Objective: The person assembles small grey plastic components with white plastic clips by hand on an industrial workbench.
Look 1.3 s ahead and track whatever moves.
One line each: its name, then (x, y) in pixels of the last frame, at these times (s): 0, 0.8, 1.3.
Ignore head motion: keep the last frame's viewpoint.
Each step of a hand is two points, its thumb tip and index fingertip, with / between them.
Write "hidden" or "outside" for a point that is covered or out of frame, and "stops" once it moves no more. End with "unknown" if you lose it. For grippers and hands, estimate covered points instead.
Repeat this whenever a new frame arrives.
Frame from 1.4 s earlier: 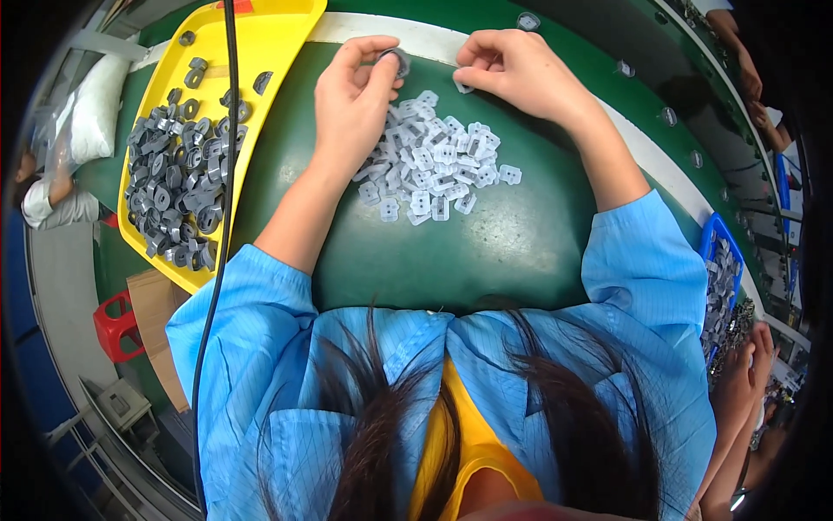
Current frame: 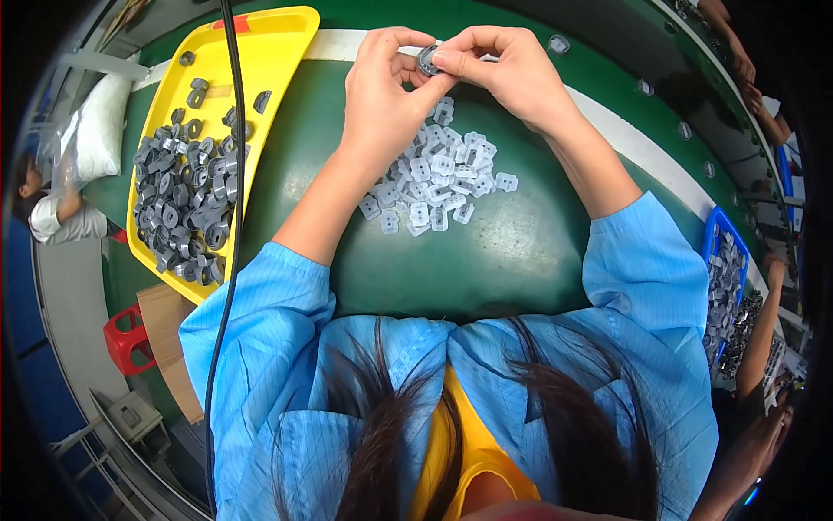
round grey plastic component: (428, 60) (450, 72) (457, 76)
white plastic clip: (431, 60) (451, 73) hidden
left hand: (451, 78)/(434, 45) (458, 89)/(459, 55) (472, 92)/(468, 54)
right hand: (437, 61)/(443, 59) (460, 60)/(456, 61) (465, 70)/(450, 60)

